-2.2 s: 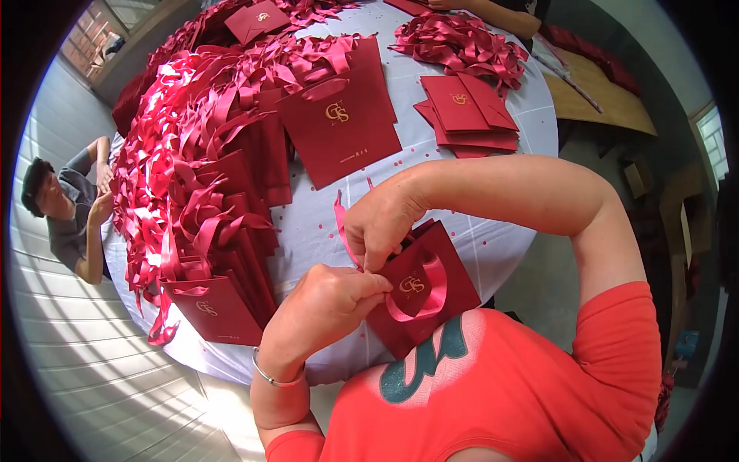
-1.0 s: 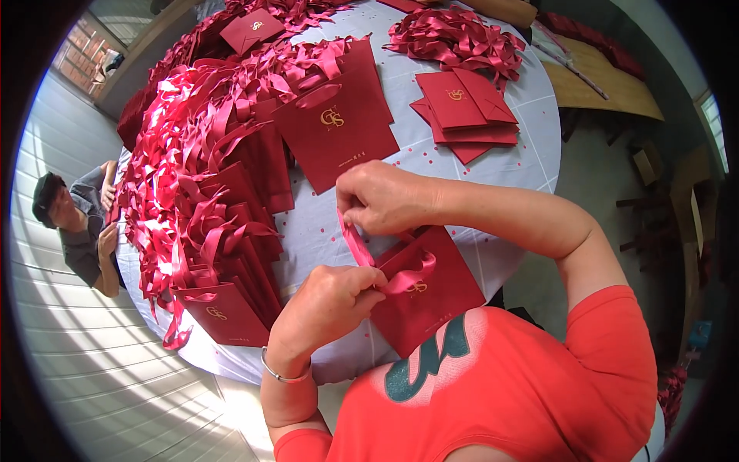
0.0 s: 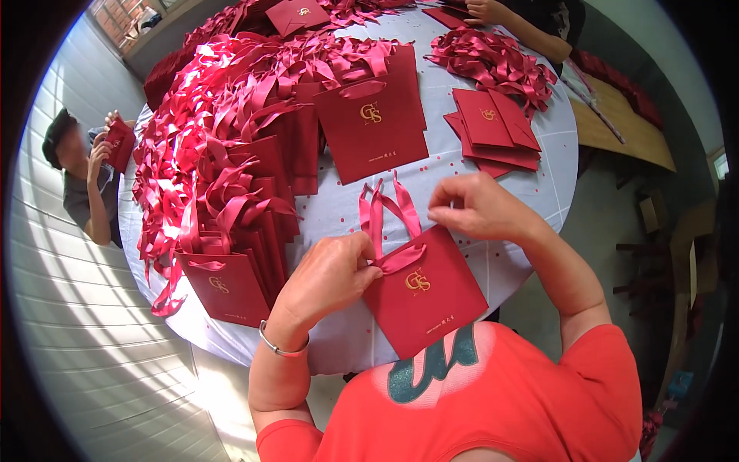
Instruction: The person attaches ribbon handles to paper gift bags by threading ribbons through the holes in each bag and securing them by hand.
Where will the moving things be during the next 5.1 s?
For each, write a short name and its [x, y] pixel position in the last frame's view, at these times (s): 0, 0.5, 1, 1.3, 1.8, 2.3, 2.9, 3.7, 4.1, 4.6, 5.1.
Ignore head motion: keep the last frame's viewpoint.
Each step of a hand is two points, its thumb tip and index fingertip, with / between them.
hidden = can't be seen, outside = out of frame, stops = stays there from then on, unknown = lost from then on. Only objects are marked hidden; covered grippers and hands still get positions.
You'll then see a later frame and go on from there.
red paper gift bag with gold logo: [424, 292] [426, 301] [411, 301] [400, 304] [402, 292] [407, 293] [403, 299] [396, 312] [397, 248] [356, 146] [377, 124]
pink satin ribbon: [402, 259] [399, 255] [403, 258] [407, 259] [403, 255] [407, 256] [403, 256] [404, 258] [420, 189] [369, 102] [362, 103]
left hand: [376, 267]/[368, 259] [376, 269]/[363, 260] [389, 272]/[380, 255] [392, 277]/[383, 262] [389, 271]/[382, 256] [393, 275]/[388, 258] [389, 272]/[382, 254] [391, 266]/[377, 252] [386, 231]/[335, 181] [380, 230]/[352, 185] [373, 233]/[350, 191]
right hand: [434, 216]/[437, 209] [405, 215]/[409, 204] [370, 220]/[378, 208] [365, 201]/[371, 191] [419, 215]/[428, 212] [420, 218]/[430, 216] [422, 209]/[437, 209] [434, 226]/[450, 214] [459, 172]/[460, 167] [408, 114]/[411, 82] [407, 166]/[413, 92]

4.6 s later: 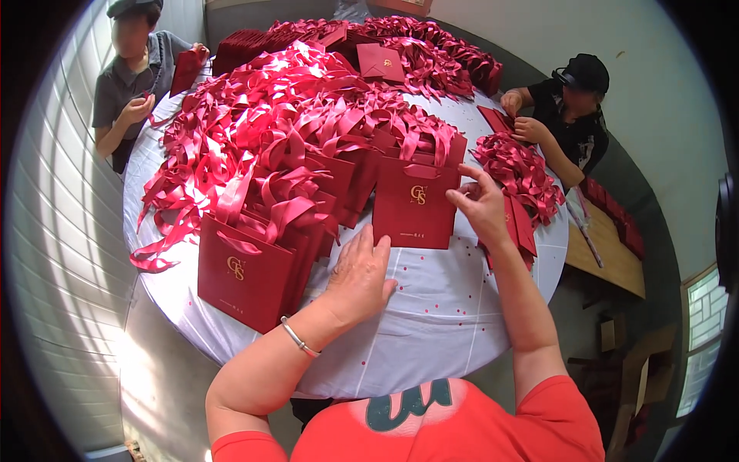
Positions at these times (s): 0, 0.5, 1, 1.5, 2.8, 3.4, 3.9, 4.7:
red paper gift bag with gold logo: [416, 204] [418, 201] [425, 178] [423, 189] stops
red paper gift bag with gold logo: [520, 225] [520, 225] [520, 225] [504, 223] [467, 221] [432, 273] [405, 307] [397, 335]
pink satin ribbon: [421, 171] [423, 170] [433, 149] [431, 160] stops
pink satin ribbon: hidden hidden hidden hidden hidden hidden [520, 189] [459, 261]
left hand: [390, 281]/[383, 234] [383, 282]/[377, 239] [391, 231]/[379, 202] [393, 250]/[388, 214] [427, 230]/[420, 231] [372, 272]/[371, 272] [351, 281]/[357, 278] [387, 293]/[383, 290]
right hand: [447, 194]/[458, 168] [428, 236]/[455, 177] [439, 217]/[458, 179] [503, 222]/[517, 218] [462, 211]/[477, 193] [490, 192]/[501, 183] [516, 183]/[518, 186] [461, 281]/[466, 268]

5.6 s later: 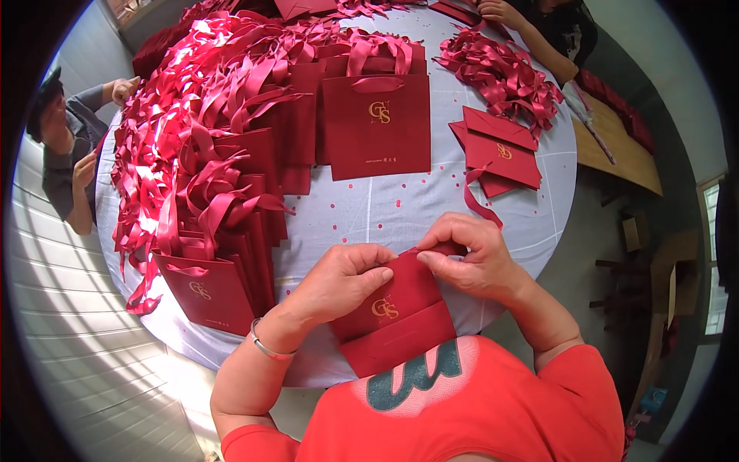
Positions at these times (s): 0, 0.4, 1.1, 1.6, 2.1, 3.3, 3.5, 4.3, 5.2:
pink satin ribbon: [472, 201] [472, 201] [472, 201] [467, 206] [432, 284] [419, 265] [418, 265] [431, 253] [433, 275]
right hand: [427, 254]/[428, 245] [414, 273]/[421, 266] [413, 275]/[414, 269] [409, 273]/[413, 265] [406, 256]/[398, 246] [444, 281]/[439, 262] [439, 275]/[435, 257] [483, 223]/[475, 205] [528, 280]/[512, 293]

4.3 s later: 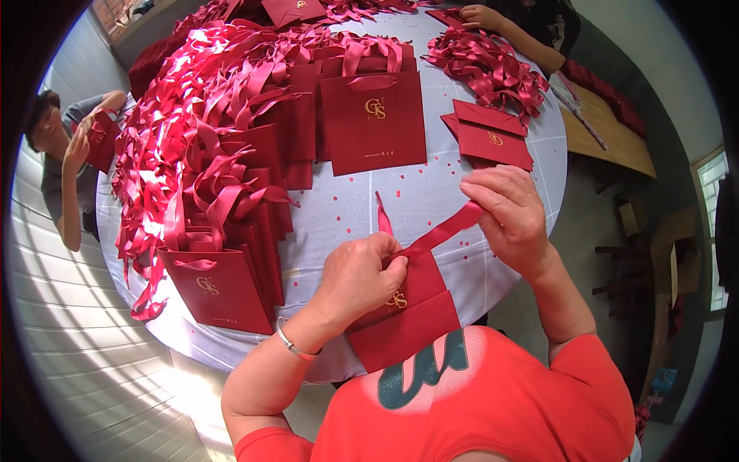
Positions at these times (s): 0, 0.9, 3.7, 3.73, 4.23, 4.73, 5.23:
red paper gift bag with gold logo: [401, 310] [401, 306] [401, 310] [402, 310] [408, 305] [416, 302] [413, 302]
pink satin ribbon: [433, 237] [438, 254] [386, 233] [388, 232] [386, 225] [462, 284] [457, 285]
left hand: [401, 258]/[391, 253] [401, 257]/[393, 253] [358, 267]/[370, 264] [360, 266]/[370, 264] [363, 264]/[368, 264] [370, 288]/[360, 278] [373, 292]/[374, 282]
right hand: [480, 204]/[471, 185] [528, 239]/[514, 252] [385, 275]/[398, 270] [385, 274]/[399, 270] [386, 275]/[393, 266] [376, 274]/[363, 267] [373, 278]/[357, 261]

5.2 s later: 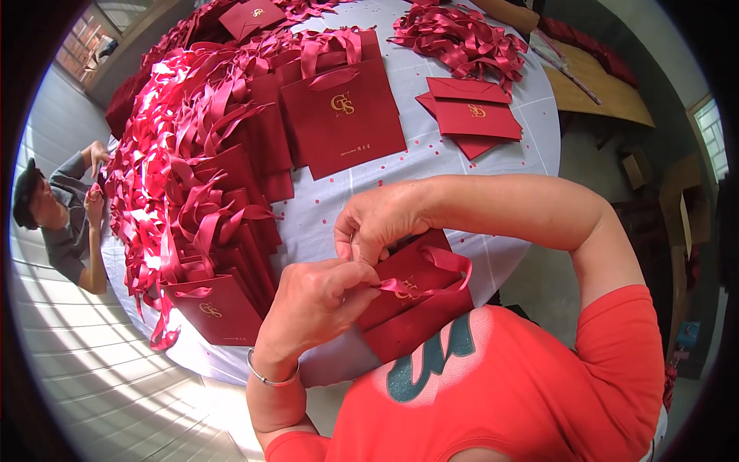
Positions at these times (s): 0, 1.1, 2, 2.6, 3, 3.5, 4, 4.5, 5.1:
red paper gift bag with gold logo: [412, 296] [410, 300] [377, 302] [380, 307] [371, 296] stops
pink satin ribbon: [453, 275] [394, 264] [391, 279] [391, 283] [381, 276] [383, 276] [384, 270] stops
left hand: [368, 293]/[366, 283] [362, 272]/[356, 255] [369, 242]/[354, 219] [394, 225]/[386, 188] [383, 291]/[335, 249] unknown
right hand: [367, 278]/[350, 262] [433, 241]/[432, 233] [443, 218]/[437, 208] [450, 232]/[448, 223] [443, 224]/[440, 215] [444, 220]/[441, 211] [452, 209]/[446, 206] [451, 207]/[444, 199] [455, 201]/[445, 192]

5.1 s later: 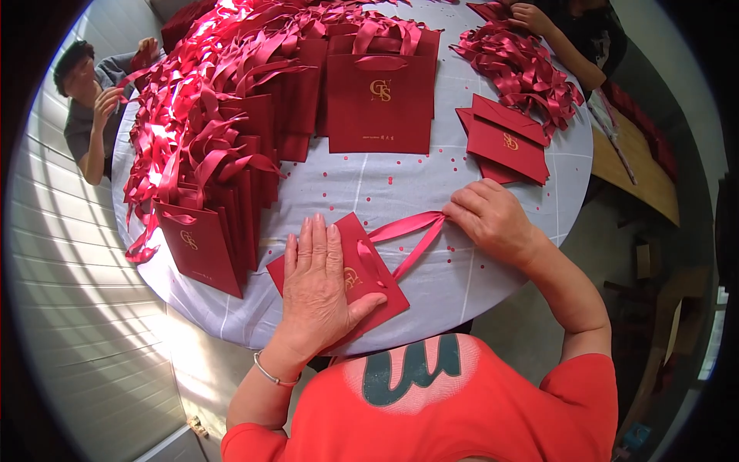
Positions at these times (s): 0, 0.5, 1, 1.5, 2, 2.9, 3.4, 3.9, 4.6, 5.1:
red paper gift bag with gold logo: [341, 282] [341, 281] [341, 280] [366, 313] [382, 291] [377, 283] stops
pink satin ribbon: [368, 261] [371, 259] [377, 261] [367, 188] [395, 199] [389, 177] [389, 177] [389, 177] [389, 177] [395, 192]
pink satin ribbon: hidden hidden hidden hidden [532, 102] [380, 203] [390, 228] [403, 212] [407, 263] [448, 269]
right hand: [458, 220]/[451, 208] [462, 219]/[451, 204] [470, 234]/[468, 227] [454, 123]/[428, 88] [533, 109]/[531, 101] [401, 241]/[400, 231] [413, 264]/[408, 254] [402, 203]/[402, 207] [393, 213]/[385, 199] [426, 247]/[421, 239]

